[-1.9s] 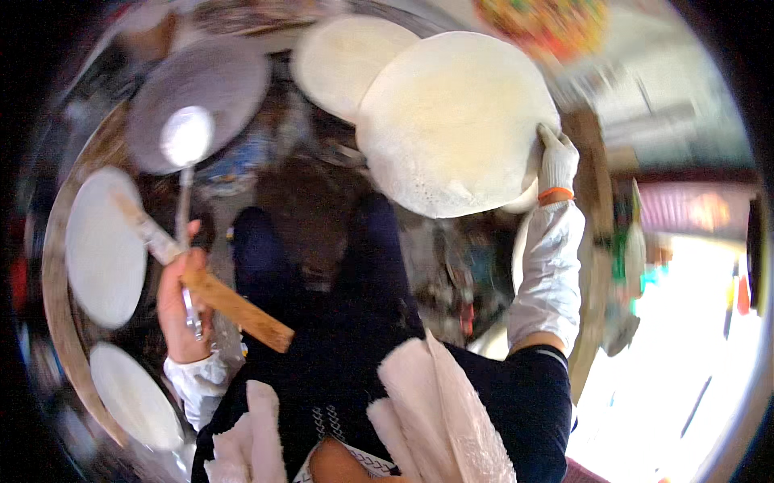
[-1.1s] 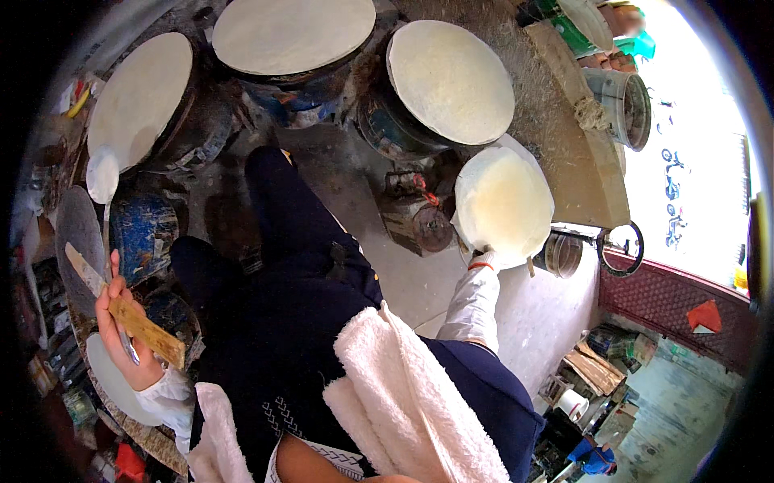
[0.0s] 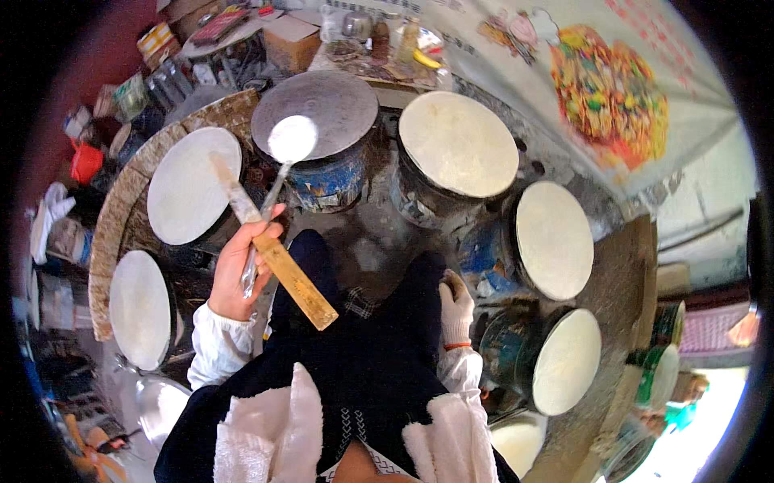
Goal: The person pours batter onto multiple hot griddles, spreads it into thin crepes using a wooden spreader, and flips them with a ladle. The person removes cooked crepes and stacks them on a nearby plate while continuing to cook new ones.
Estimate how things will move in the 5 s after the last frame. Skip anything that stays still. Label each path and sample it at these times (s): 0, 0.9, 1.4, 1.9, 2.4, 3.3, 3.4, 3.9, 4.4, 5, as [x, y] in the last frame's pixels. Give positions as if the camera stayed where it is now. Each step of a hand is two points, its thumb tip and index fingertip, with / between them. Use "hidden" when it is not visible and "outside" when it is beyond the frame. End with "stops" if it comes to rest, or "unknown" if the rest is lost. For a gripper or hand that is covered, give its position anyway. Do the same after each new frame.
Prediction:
metal ladle: [271, 199] [247, 112] [247, 111] [210, 159] [195, 182] [204, 170] [204, 167] [206, 158] [207, 157] [200, 155]
wooden spreader: [269, 244] [241, 134] [239, 132] [213, 195] [199, 222] [206, 210] [204, 207] [203, 190] [203, 190] [196, 185]
brown oily rag: [393, 69] [393, 69] [402, 62] [340, 114] [346, 120] [356, 108] [347, 114] [301, 73] [334, 72] [293, 71]
left hand: [258, 223]/[279, 208] [241, 116]/[242, 128] [241, 115]/[242, 127] [202, 174]/[217, 169] [191, 203]/[206, 193] [196, 189]/[208, 184] [197, 186]/[209, 182] [199, 172]/[208, 174] [200, 170]/[210, 174] [194, 169]/[203, 173]
right hand: [444, 284]/[449, 271] [429, 79]/[440, 77] [426, 67]/[431, 68] [370, 102]/[370, 97] [356, 146]/[359, 130] [363, 133]/[361, 119] [367, 133]/[362, 121] [312, 82]/[314, 80] [346, 84]/[348, 82] [298, 79]/[302, 78]

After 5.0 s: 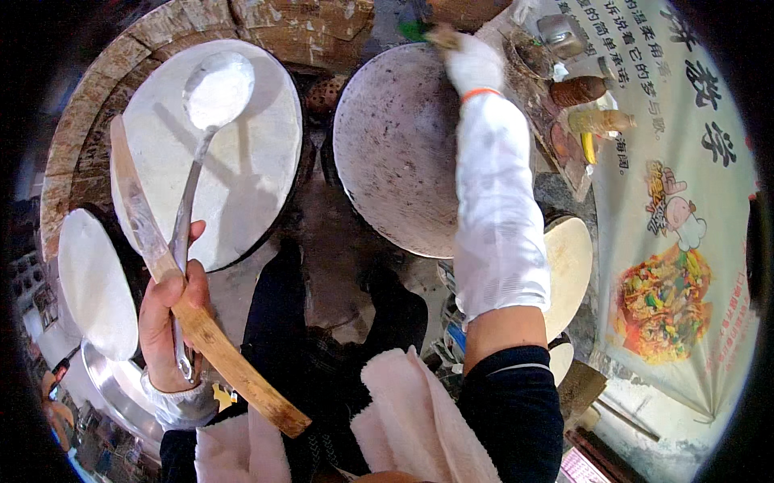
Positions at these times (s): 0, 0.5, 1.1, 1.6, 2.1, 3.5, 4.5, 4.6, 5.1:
metal ladle: [189, 193] [177, 221] [179, 276] [200, 258] [198, 201] [218, 195] [190, 447] [190, 456] [177, 462]
wooden spreader: [181, 302] [183, 326] [194, 370] [202, 358] [187, 307] [209, 325] [180, 442] [175, 440] [126, 308]
brown oily rag: [443, 37] [355, 54] [512, 239] [523, 207] [538, 144] [560, 128] hidden hidden hidden
left hand: [173, 274]/[192, 227] [166, 287]/[188, 239] [178, 345]/[195, 286] [188, 333]/[202, 276] [179, 271]/[198, 229] [197, 286]/[209, 235] [213, 458]/[213, 439] [203, 464]/[204, 448] [193, 467]/[186, 455]
right hand: [438, 51]/[441, 48] [385, 56]/[377, 46] [503, 260]/[505, 248] [507, 217]/[509, 208] [539, 153]/[541, 153] [561, 129]/[569, 130] [248, 453]/[217, 447] [243, 453]/[213, 444] [157, 332]/[147, 302]

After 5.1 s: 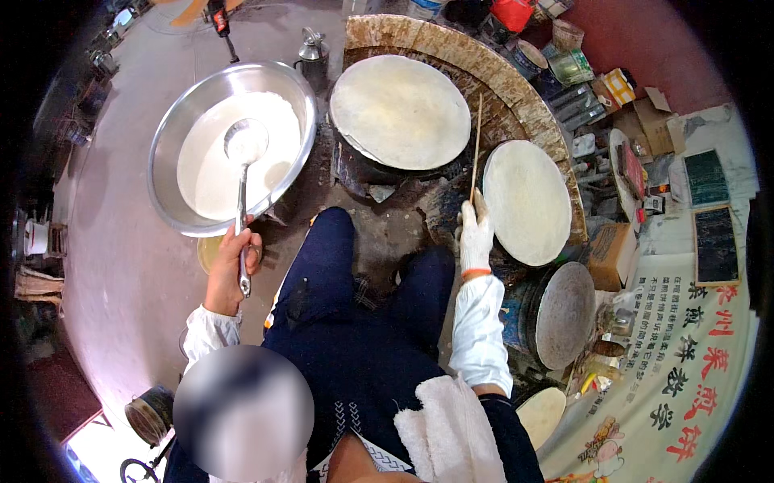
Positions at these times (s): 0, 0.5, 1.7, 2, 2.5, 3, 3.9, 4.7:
metal ladle: [242, 199] [411, 124] [430, 117] [417, 105] [368, 99] [325, 119] [318, 129] [320, 131]
wooden spreader: [474, 175] [483, 165] [453, 155] [483, 152] [459, 155] [454, 164] [462, 159] [463, 175]
left hand: [247, 227]/[254, 216] [410, 137]/[414, 141] [429, 129]/[431, 135] [412, 106]/[423, 111] [357, 109]/[371, 111] [315, 136]/[328, 134] [306, 147]/[320, 144] [308, 149]/[321, 146]
right hand: [467, 205]/[474, 193] [472, 211]/[483, 196] [447, 190]/[453, 181] [469, 199]/[479, 187] [452, 187]/[460, 180] [449, 208]/[462, 193] [452, 199]/[467, 184] [452, 217]/[462, 207]

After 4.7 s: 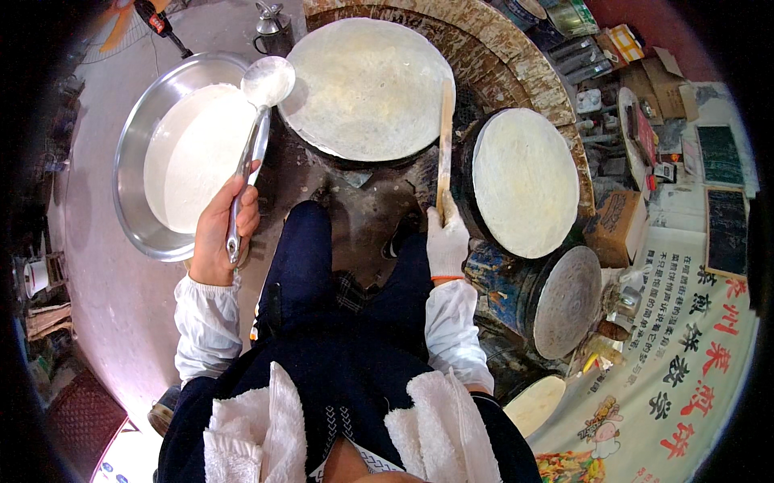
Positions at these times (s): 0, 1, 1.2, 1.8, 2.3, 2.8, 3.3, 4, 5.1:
metal ladle: [250, 147] [246, 151] [246, 153] [170, 238] [174, 199] [199, 225] [213, 238] [107, 225] [604, 317]
wooden spreader: [445, 157] [441, 147] [427, 142] [324, 195] [273, 213] [243, 187] [217, 235] [175, 171] [548, 388]
left hand: [237, 176]/[257, 162] [233, 180]/[253, 166] [233, 182]/[253, 168] [173, 258]/[184, 248] [174, 217]/[175, 220] [190, 236]/[193, 246] [213, 246]/[220, 248] [102, 236]/[119, 219] [602, 319]/[595, 321]
right hand: [433, 210]/[446, 195] [434, 197]/[448, 183] [414, 190]/[427, 175] [348, 248]/[344, 229] [300, 239]/[291, 212] [250, 193]/[245, 188] [215, 237]/[215, 234] [202, 208]/[184, 177] [524, 400]/[534, 391]

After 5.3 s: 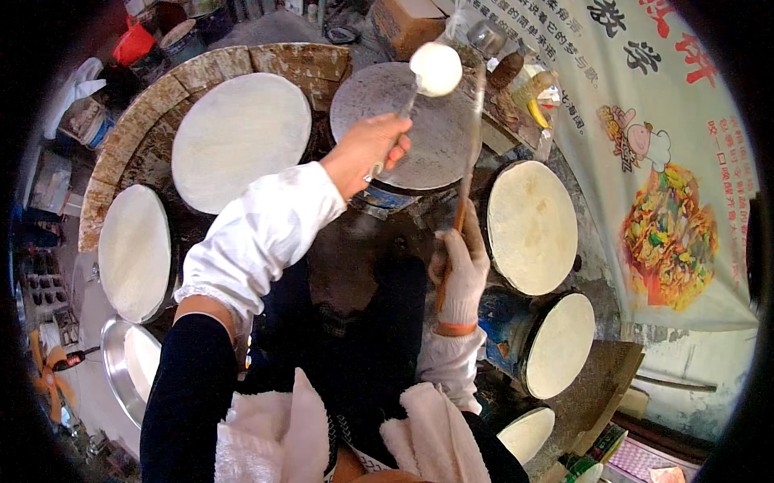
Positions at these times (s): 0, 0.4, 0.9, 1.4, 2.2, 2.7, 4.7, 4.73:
metal ladle: [406, 111] [402, 101] [370, 55] [274, 213] [285, 237] [284, 239] stops
wooden spreader: [466, 187] [458, 154] [444, 152] [470, 173] [439, 135] [458, 129] [419, 168] [413, 164]
left hand: [408, 124]/[412, 125] [384, 133]/[381, 104] [361, 95]/[361, 93] [280, 267]/[284, 269] [281, 290]/[284, 281] stops
right hand: [450, 231]/[463, 205] [432, 188]/[445, 174] [429, 163]/[438, 154] [453, 205]/[468, 193] [430, 148]/[437, 139] [453, 140]/[460, 134] [428, 205]/[428, 189] [426, 205]/[428, 188]

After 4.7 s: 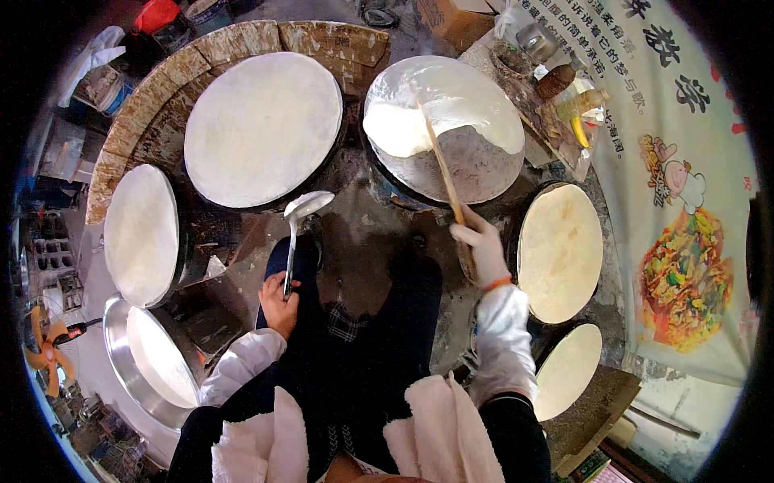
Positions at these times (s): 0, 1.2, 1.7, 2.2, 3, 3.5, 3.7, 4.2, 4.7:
metal ladle: [293, 242] [282, 239] [302, 233] [311, 232] [313, 230] [325, 233] [362, 235] [353, 237] [367, 172]
wooden spreader: [445, 175] [423, 200] [452, 223] [476, 215] [491, 189] [507, 166] [511, 157] [510, 186] [506, 178]
left hand: [294, 294]/[296, 286] [282, 294]/[285, 285] [295, 289]/[299, 280] [304, 287]/[307, 279] [305, 287]/[307, 279] [309, 291]/[314, 284] [339, 306]/[345, 300] [334, 275]/[344, 264] [355, 196]/[365, 195]
right hand: [455, 224]/[457, 202] [412, 215]/[401, 218] [446, 251]/[443, 245] [473, 253]/[474, 234] [490, 230]/[500, 212] [495, 196]/[506, 185] [498, 174]/[503, 166] [496, 218]/[506, 205] [499, 188]/[505, 177]

